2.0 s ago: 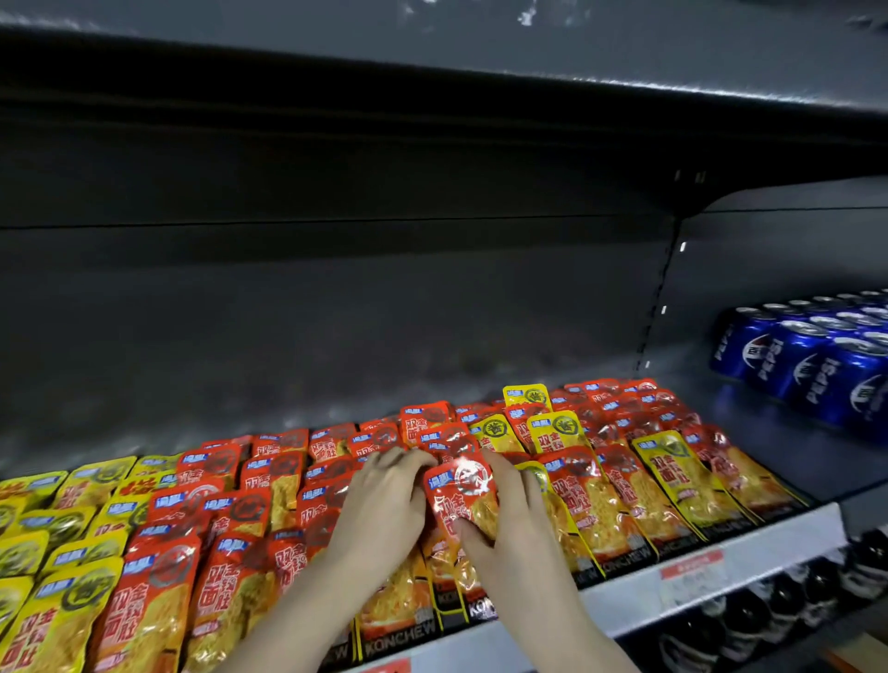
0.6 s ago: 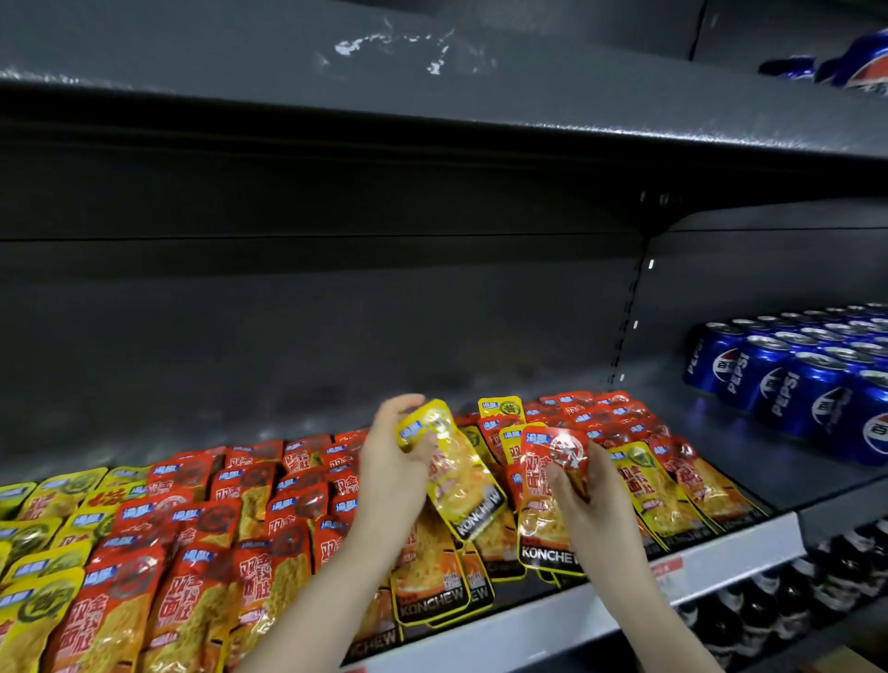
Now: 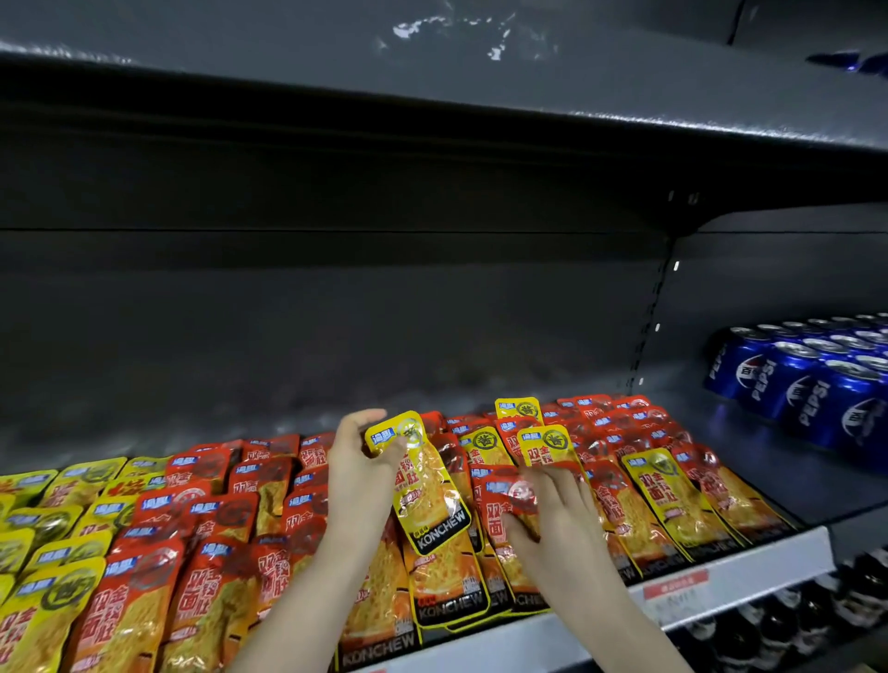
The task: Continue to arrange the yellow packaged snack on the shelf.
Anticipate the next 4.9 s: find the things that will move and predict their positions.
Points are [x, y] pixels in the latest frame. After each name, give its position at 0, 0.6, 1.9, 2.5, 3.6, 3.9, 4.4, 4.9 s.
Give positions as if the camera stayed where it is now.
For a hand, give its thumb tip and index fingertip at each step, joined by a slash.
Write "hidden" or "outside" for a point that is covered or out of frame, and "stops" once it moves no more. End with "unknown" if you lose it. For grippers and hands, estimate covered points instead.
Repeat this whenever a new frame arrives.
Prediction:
yellow Konchew snack packet: [418, 482] [449, 504] [322, 507] [17, 612] outside [7, 663] outside outside
left hand: [403, 435]/[389, 410] [438, 453]/[429, 429] [295, 501]/[258, 438] outside outside outside outside outside/[17, 463]
right hand: [504, 508]/[515, 463] [519, 462]/[507, 456] [324, 471]/[329, 443] [4, 582]/[42, 547] outside/[25, 576] [36, 564]/[56, 571] [55, 499]/[67, 504] [63, 496]/[81, 499]

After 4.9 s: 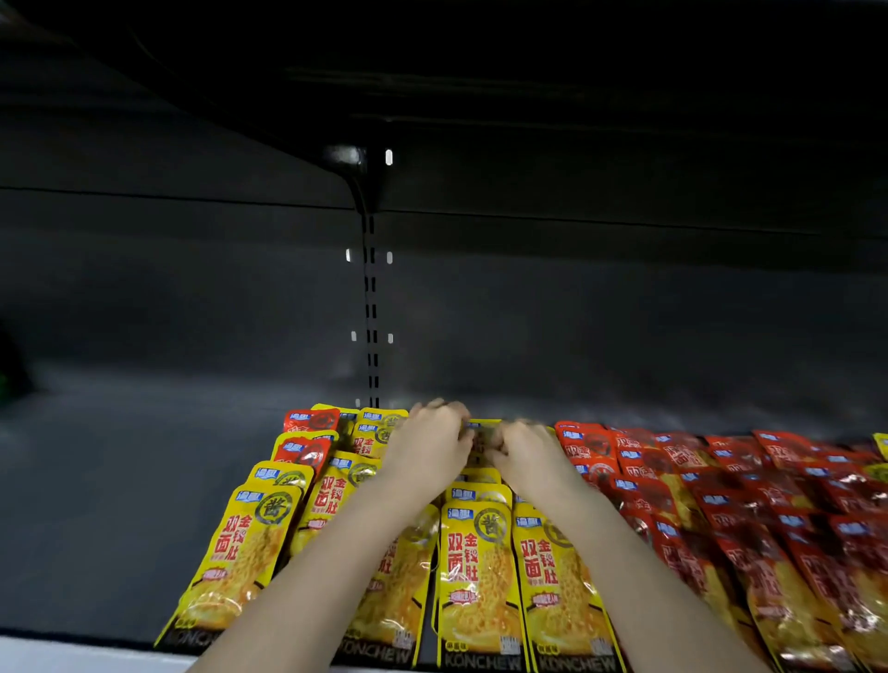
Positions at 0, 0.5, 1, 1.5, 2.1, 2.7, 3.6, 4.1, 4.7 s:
yellow Konchew snack packet: [479, 586] [479, 586] [479, 586] [479, 586] [479, 586] [479, 586] [479, 586] [473, 559] [481, 554]
yellow Konchew snack packet: [479, 476] [479, 476] [491, 450] [489, 442] [489, 426] stops
yellow Konchew snack packet: hidden hidden [476, 477] [476, 477] [485, 471] [492, 460] [489, 445] stops
yellow Konchew snack packet: [479, 493] [479, 493] [479, 493] [479, 493] [479, 493] [479, 493] [481, 497] [482, 464] hidden
left hand: [470, 423]/[467, 412] [474, 445]/[461, 438] [474, 419]/[468, 420] [466, 411]/[469, 405] [473, 464]/[465, 460] [478, 433]/[481, 427] [462, 486]/[454, 485] [462, 441]/[458, 448] [505, 546]/[475, 466]
right hand: [489, 445]/[492, 450] [488, 451]/[505, 449] [505, 417]/[503, 421] [503, 413]/[499, 421] [494, 462]/[499, 472] [514, 435]/[514, 444] [489, 484]/[494, 488] [493, 454]/[498, 457] [492, 489]/[486, 465]

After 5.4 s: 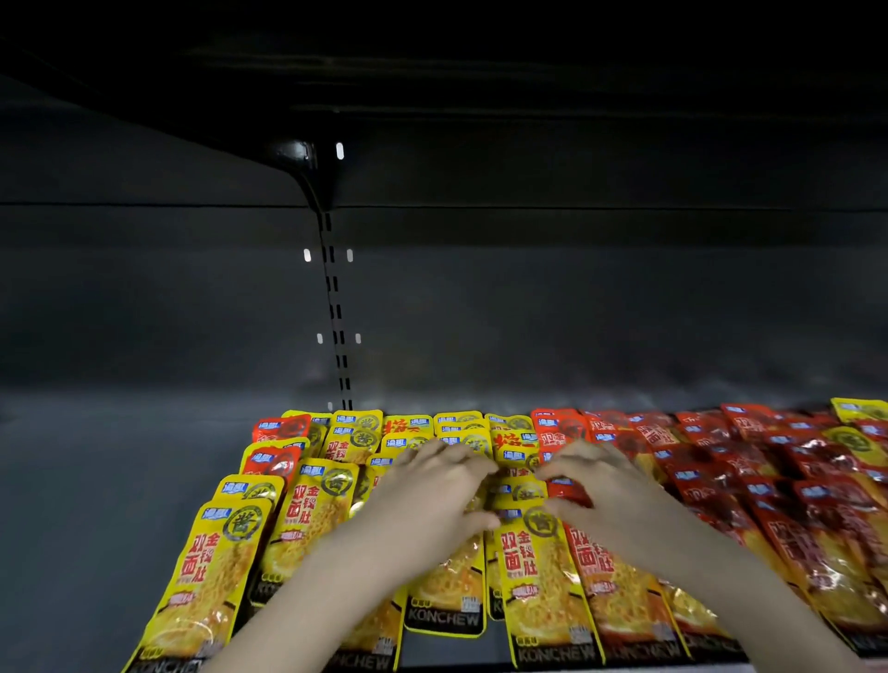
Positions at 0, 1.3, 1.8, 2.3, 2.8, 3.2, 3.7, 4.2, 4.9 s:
yellow Konchew snack packet: [451, 562] [449, 559] [449, 559] [449, 559] [449, 559] [449, 559] [449, 559] [457, 590] [464, 554]
yellow Konchew snack packet: [541, 583] [541, 583] [541, 583] [541, 583] [541, 583] [541, 583] [541, 583] [539, 562] [537, 566]
left hand: [501, 508]/[500, 449] [495, 425]/[501, 422] [501, 428]/[500, 417] [505, 424]/[502, 427] [483, 421]/[485, 418] [494, 411]/[489, 407] [488, 384]/[497, 378] [512, 557]/[495, 467] [498, 591]/[486, 492]
right hand: [534, 495]/[524, 472] [523, 441]/[521, 442] [521, 431]/[516, 442] [545, 414]/[526, 419] [526, 420]/[521, 417] [530, 411]/[520, 415] [521, 381]/[519, 386] [510, 575]/[499, 481] [510, 556]/[498, 481]

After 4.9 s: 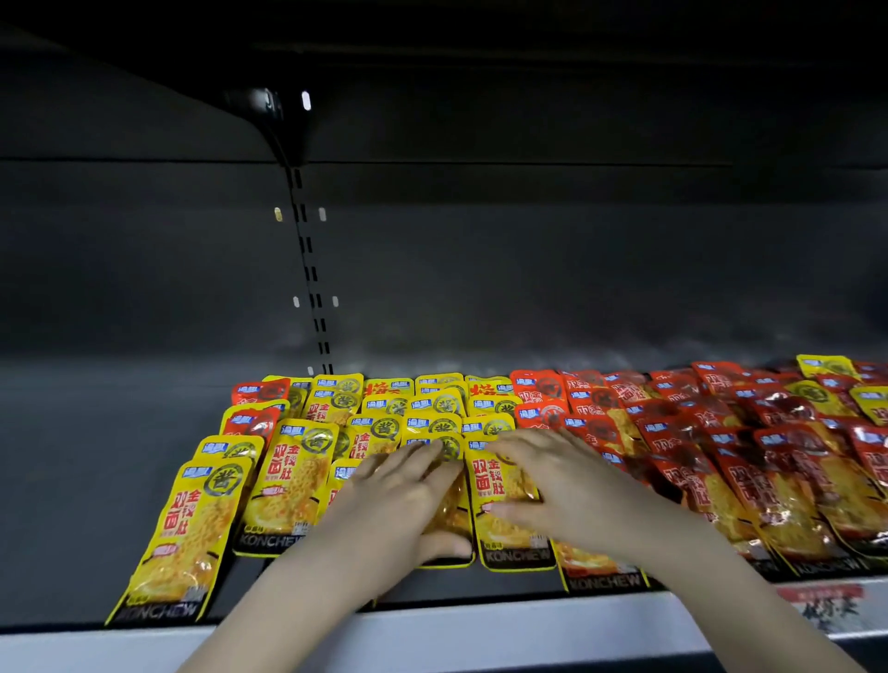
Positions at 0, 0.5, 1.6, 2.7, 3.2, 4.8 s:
yellow Konchew snack packet: [444, 506] [433, 458] stops
yellow Konchew snack packet: [506, 506] [503, 476] stops
yellow Konchew snack packet: [341, 483] [341, 483] [341, 483] [372, 496] [369, 498] [321, 481]
left hand: [473, 535]/[464, 446] [400, 397]/[398, 403] [368, 355]/[379, 335] [351, 602]/[355, 502] [336, 573]/[313, 544] unknown
right hand: [485, 503]/[476, 435] [456, 392]/[460, 396] [465, 364]/[456, 365] [347, 537]/[363, 438] [338, 551]/[351, 446] unknown

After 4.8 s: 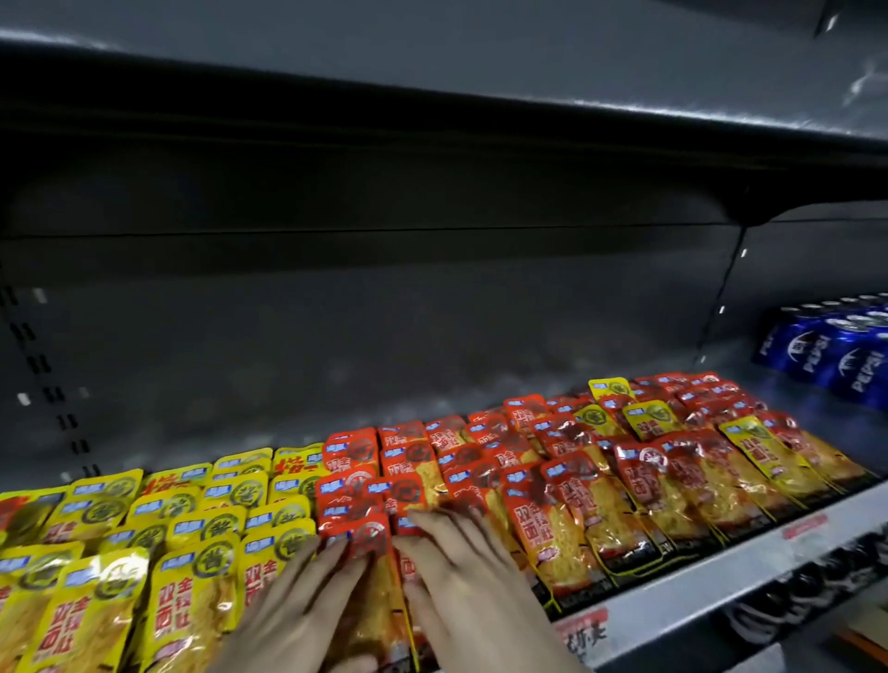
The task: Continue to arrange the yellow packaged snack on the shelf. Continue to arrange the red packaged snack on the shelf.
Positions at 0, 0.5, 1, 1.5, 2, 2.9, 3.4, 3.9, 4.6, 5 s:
yellow Konchew snack packet: [599, 422] [599, 422] [599, 422] [599, 422] [599, 422] [604, 421] [597, 419] [586, 415] [615, 382] [598, 369]

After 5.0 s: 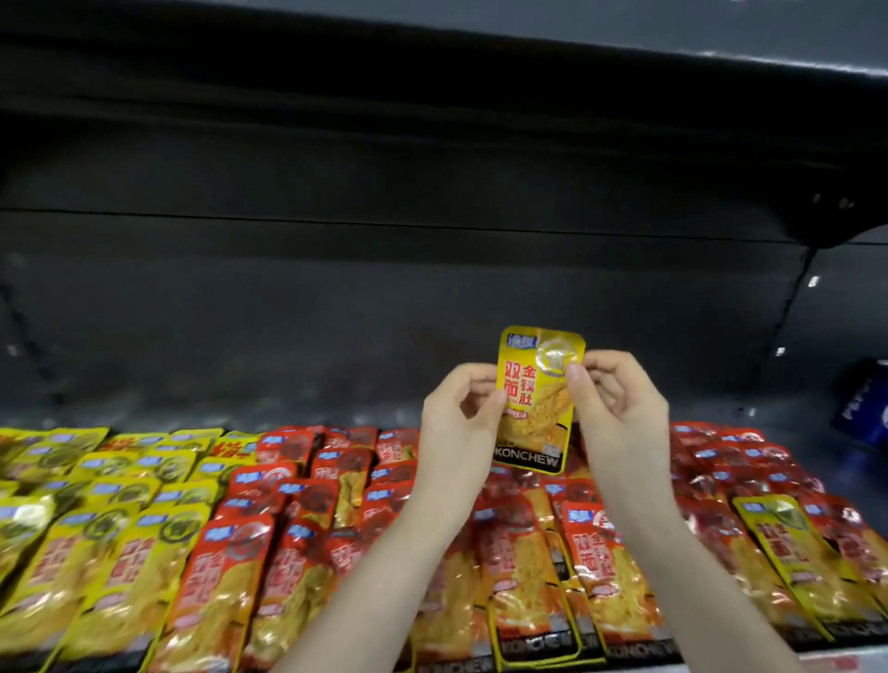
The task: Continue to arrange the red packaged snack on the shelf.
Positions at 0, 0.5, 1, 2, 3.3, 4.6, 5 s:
yellow Konchew snack packet: [536, 398] [199, 484] outside outside stops
red Konchew snack packet: hidden outside outside outside outside [38, 424] [258, 491]
left hand: [499, 390]/[519, 379] [176, 459]/[184, 441] outside outside outside [16, 395]/[13, 384] [240, 457]/[246, 427]
right hand: [565, 364]/[564, 367] [243, 429]/[236, 423] outside/[2, 503] outside outside [70, 375]/[61, 368] [293, 448]/[281, 438]

